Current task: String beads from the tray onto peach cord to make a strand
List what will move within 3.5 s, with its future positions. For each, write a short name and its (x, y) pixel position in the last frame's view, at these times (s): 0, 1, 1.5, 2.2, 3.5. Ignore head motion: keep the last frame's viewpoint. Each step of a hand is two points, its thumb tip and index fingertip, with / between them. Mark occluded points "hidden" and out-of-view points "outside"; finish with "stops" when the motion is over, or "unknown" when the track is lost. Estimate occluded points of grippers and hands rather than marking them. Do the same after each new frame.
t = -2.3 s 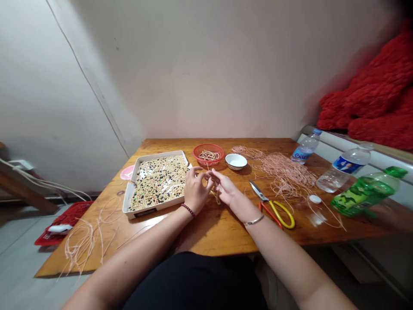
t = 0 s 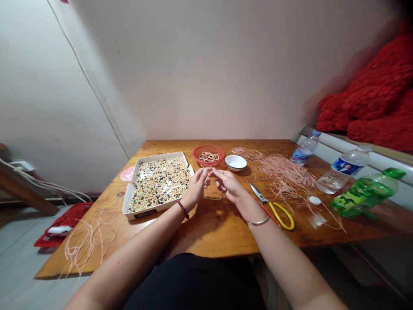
beaded strand on peach cord: (213, 190) (214, 186) (214, 185) (212, 179) (213, 186)
left hand: (209, 170)/(213, 172) (198, 168)/(200, 175) (199, 170)/(201, 177) (196, 167)/(198, 173) (205, 170)/(207, 175)
right hand: (212, 169)/(209, 174) (217, 164)/(216, 171) (222, 163)/(221, 170) (228, 159)/(228, 166) (225, 161)/(225, 166)

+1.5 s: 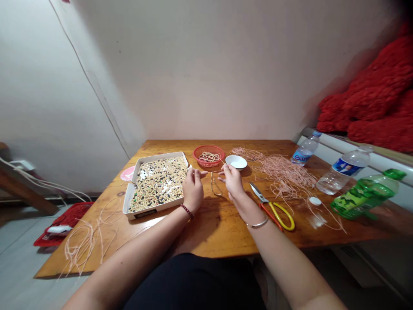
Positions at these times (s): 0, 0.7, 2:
right hand: (223, 163)/(221, 170) (229, 159)/(229, 166) (226, 161)/(225, 166)

